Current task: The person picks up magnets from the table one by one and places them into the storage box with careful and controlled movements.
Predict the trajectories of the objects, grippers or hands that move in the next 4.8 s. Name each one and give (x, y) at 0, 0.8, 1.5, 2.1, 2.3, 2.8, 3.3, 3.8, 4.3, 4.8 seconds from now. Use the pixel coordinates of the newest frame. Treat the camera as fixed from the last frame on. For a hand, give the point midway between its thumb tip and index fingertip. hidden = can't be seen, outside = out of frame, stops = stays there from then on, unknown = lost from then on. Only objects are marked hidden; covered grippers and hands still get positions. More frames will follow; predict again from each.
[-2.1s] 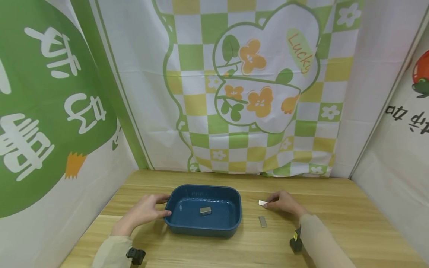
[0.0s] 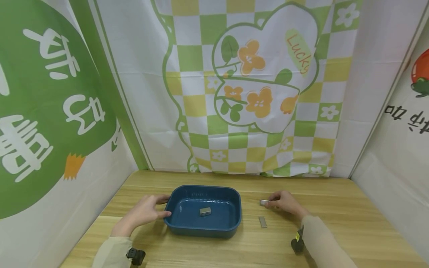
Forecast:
small silver rectangular magnet: (264, 203) (267, 200) (268, 199) (268, 196) (267, 195) (264, 195) (260, 194) (256, 193) (251, 192) (248, 191)
right hand: (259, 202) (262, 200) (264, 198) (264, 195) (262, 195) (260, 194) (257, 193) (252, 192) (248, 192) (244, 190)

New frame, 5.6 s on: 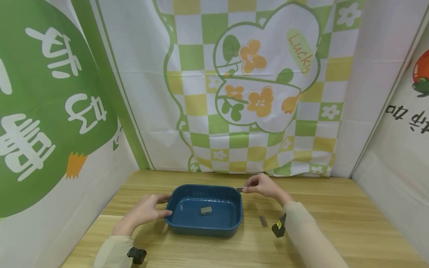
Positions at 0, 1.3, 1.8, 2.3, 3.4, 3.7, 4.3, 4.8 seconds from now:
small silver rectangular magnet: (241, 189) (230, 189) (225, 189) (221, 189) (213, 191) (210, 191) (206, 194) (202, 196)
right hand: (237, 189) (227, 188) (222, 188) (218, 188) (210, 189) (208, 190) (203, 192) (200, 194)

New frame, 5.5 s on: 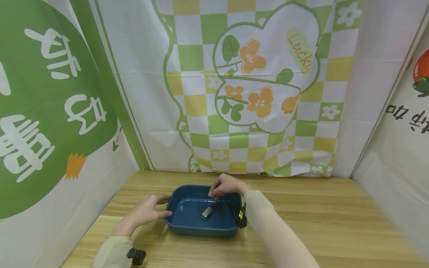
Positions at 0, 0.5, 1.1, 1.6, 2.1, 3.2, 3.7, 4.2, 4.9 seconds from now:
right hand: (204, 193) (209, 191) (213, 190) (220, 189) (228, 190) (242, 196) (246, 200) (250, 204) (254, 211)

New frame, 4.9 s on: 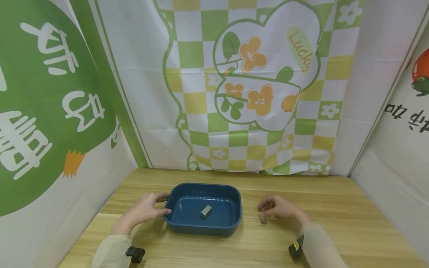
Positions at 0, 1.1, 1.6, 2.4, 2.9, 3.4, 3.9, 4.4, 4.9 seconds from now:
small silver rectangular magnet: (263, 220) (262, 220) (263, 220) (263, 218) (264, 220) (265, 219) (265, 219) (264, 216) (261, 210)

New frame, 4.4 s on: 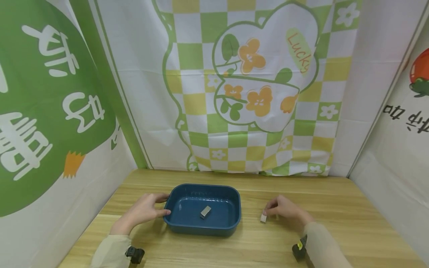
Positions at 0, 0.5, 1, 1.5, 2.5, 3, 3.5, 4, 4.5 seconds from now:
small silver rectangular magnet: (263, 217) (260, 211) (258, 209) (254, 205) (246, 197) (242, 195) (238, 193) (231, 193) (225, 192)
right hand: (257, 211) (255, 206) (252, 204) (248, 200) (240, 193) (237, 191) (232, 189) (225, 188) (219, 188)

